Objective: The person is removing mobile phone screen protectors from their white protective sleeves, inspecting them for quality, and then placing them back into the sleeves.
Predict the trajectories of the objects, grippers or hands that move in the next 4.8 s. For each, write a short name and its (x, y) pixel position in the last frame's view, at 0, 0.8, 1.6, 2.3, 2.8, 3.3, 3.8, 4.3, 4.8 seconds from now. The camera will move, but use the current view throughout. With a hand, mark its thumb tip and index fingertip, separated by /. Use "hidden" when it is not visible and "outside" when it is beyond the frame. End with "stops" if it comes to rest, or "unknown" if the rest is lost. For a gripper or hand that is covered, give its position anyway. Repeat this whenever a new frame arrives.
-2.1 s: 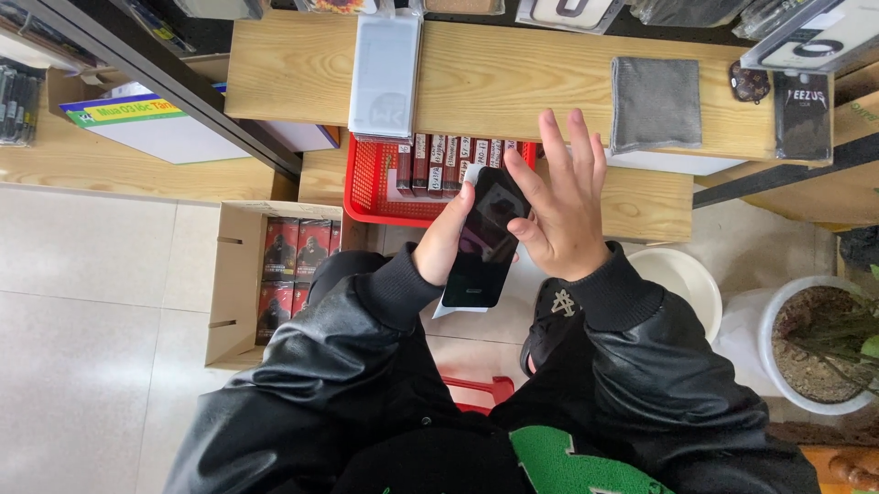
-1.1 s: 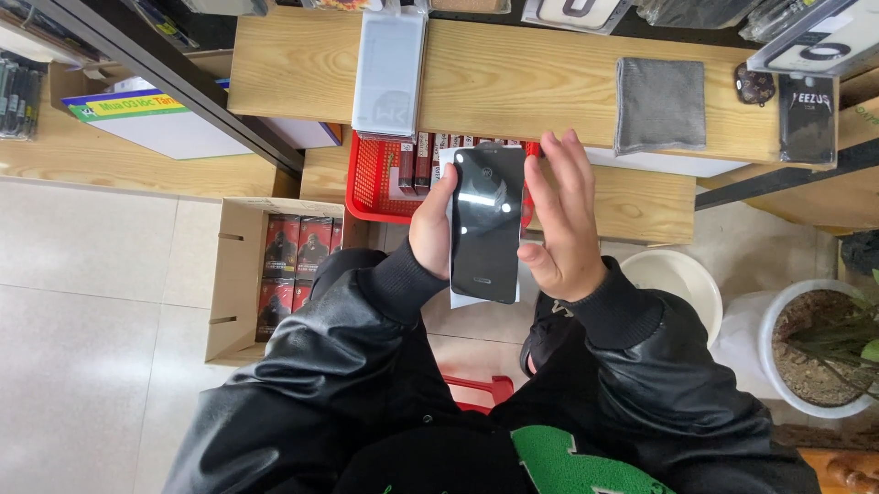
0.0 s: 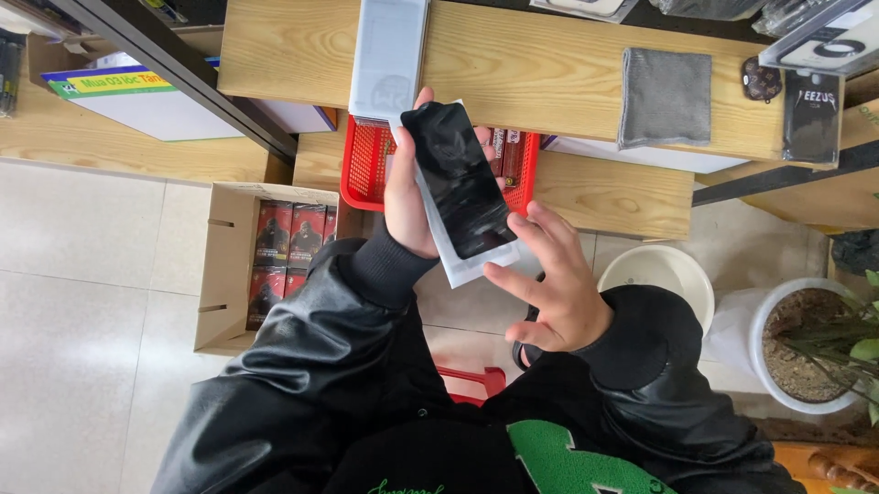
black glass screen protector: (457, 180) (454, 199) (481, 211) (512, 275) (511, 254) (583, 230) (590, 241) (587, 239) (585, 233)
white protective sleeve: (442, 231) (462, 278) (460, 241) (504, 237) (512, 224) (482, 195) stops
left hand: (399, 131)/(431, 93) (394, 142)/(447, 117) (459, 159)/(471, 131) (542, 293)/(552, 192) (538, 274)/(535, 171) (506, 197)/(496, 133) (494, 191)/(499, 139) stops
right hand: (516, 338)/(487, 269) (525, 328)/(508, 262) (512, 357)/(483, 293) (551, 290)/(535, 220) (525, 243)/(531, 181) (646, 202)/(554, 187) (667, 224)/(554, 206) (658, 213)/(547, 204) (650, 202)/(557, 196)

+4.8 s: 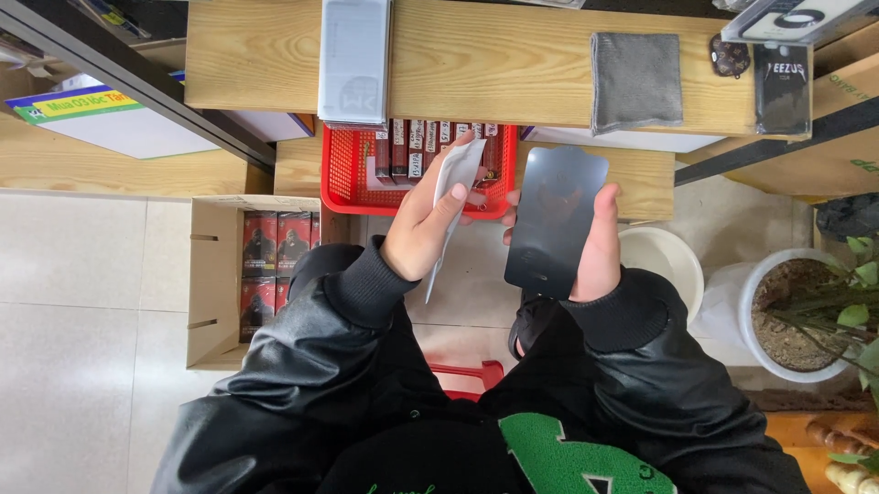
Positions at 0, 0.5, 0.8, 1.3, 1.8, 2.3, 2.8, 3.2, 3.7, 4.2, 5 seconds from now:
black glass screen protector: (556, 221) (553, 221) (554, 223) (545, 222) (527, 218) (477, 178) (456, 164) (470, 176) (465, 173) (532, 210) (596, 197)
white protective sleeve: (453, 187) (453, 187) (451, 185) (451, 188) (490, 222) (452, 267) (443, 260) (444, 270) (441, 268) (500, 237) (479, 216)
left hand: (460, 182)/(469, 131) (462, 179)/(468, 128) (452, 176)/(464, 135) (462, 178)/(465, 130) (507, 218)/(522, 170) (459, 177)/(501, 176) (414, 158)/(488, 163) (427, 165)/(502, 178) (430, 161)/(493, 168) (508, 237)/(531, 195) (483, 199)/(487, 194)
right hand: (617, 185)/(526, 185) (609, 184)/(526, 183) (609, 194)/(528, 186) (584, 214)/(530, 169) (515, 226)/(573, 147) (579, 202)/(581, 141) (574, 196)/(543, 158) (565, 201)/(535, 161) (561, 202)/(533, 161) (529, 223)/(571, 143) (679, 185)/(648, 141)

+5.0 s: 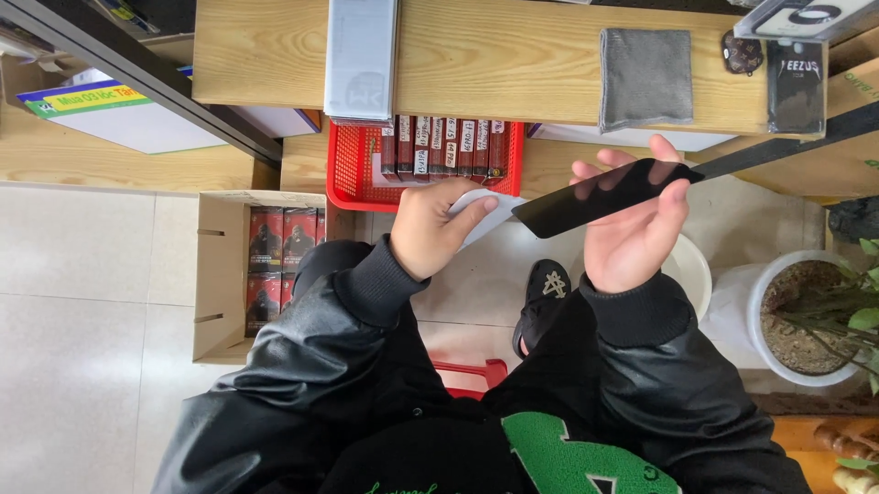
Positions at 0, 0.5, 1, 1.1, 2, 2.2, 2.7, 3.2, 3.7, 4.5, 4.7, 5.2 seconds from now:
black glass screen protector: (602, 196) (589, 193) (585, 184) (579, 184) (530, 192) (513, 191) hidden hidden hidden hidden hidden hidden
white protective sleeve: (483, 214) (481, 206) (478, 209) (475, 208) (501, 211) (484, 241) (485, 244) (492, 244) (483, 222) (498, 242) (502, 253) (485, 263)
left hand: (488, 197)/(492, 193) (487, 196)/(494, 192) (489, 199)/(500, 195) (489, 202)/(499, 198) (497, 205)/(511, 199) (482, 194)/(499, 199) (484, 183)/(508, 191) (513, 229)/(510, 205) (490, 184)/(487, 188) (491, 205)/(488, 216) (508, 217)/(501, 221) (500, 207)/(496, 214)
right hand: (687, 185)/(655, 140) (672, 179)/(637, 143) (654, 171)/(636, 147) (646, 171)/(632, 148) (538, 203)/(564, 156) (507, 221)/(522, 167) (509, 228)/(516, 190) (519, 216)/(530, 195) (481, 246)/(480, 236) (496, 232)/(483, 238) (539, 200)/(530, 220) (520, 205)/(520, 224)

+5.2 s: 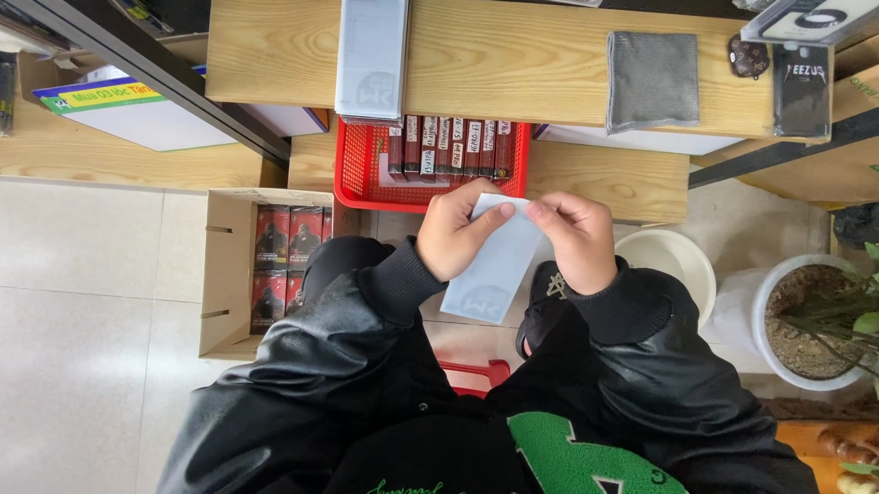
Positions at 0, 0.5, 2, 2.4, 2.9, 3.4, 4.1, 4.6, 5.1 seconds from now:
white protective sleeve: (494, 258) (492, 258) (376, 51) (362, 34) hidden hidden hidden hidden hidden
stack of white sleeves: (372, 56) (372, 56) (372, 56) (372, 56) (369, 36) (386, 30) (509, 50) (505, 52) (502, 50)
left hand: (509, 203)/(505, 210) (508, 194)/(510, 205) (369, 65)/(358, 51) (394, 61)/(345, 48) (399, 65)/(353, 34) (407, 77)/(363, 27) (495, 66)/(478, 21) (506, 81)/(476, 24) (502, 75)/(471, 18)
right hand: (529, 202)/(529, 221) (520, 201)/(522, 220) (471, 191)/(467, 200) (503, 130)/(501, 132) (495, 129)/(491, 135) (502, 125)/(493, 125) (517, 70)/(521, 44) (506, 58)/(533, 20) (516, 61)/(520, 28)

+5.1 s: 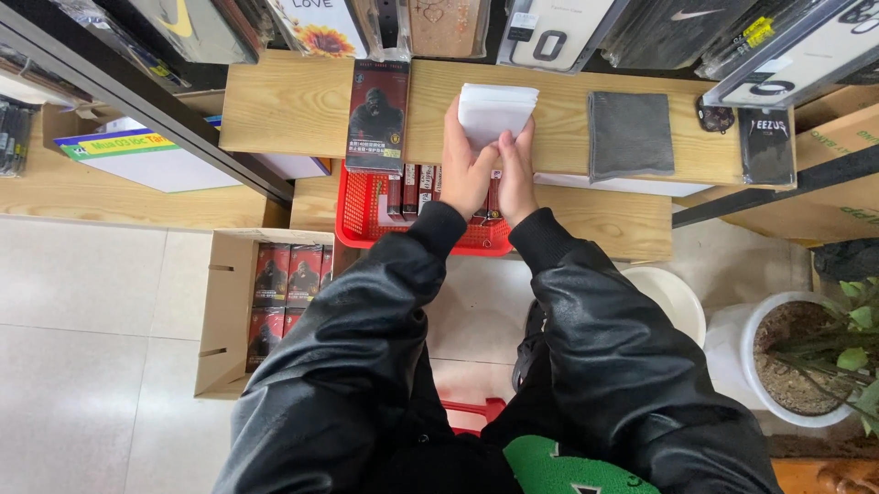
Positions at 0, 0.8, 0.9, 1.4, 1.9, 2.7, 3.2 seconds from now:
stack of white sleeves: (494, 118) (499, 114) (495, 129) (485, 229) (488, 223) (487, 214) (490, 210)
left hand: (495, 141)/(467, 92) (491, 123)/(476, 99) (489, 122)/(476, 106) (470, 227)/(501, 193) (492, 237)/(492, 192) (466, 216)/(480, 176) (468, 204)/(474, 173)
right hand: (507, 131)/(511, 100) (502, 128)/(507, 107) (504, 129)/(503, 120) (481, 261)/(483, 268) (488, 256)/(476, 273) (493, 246)/(475, 272) (497, 240)/(476, 269)

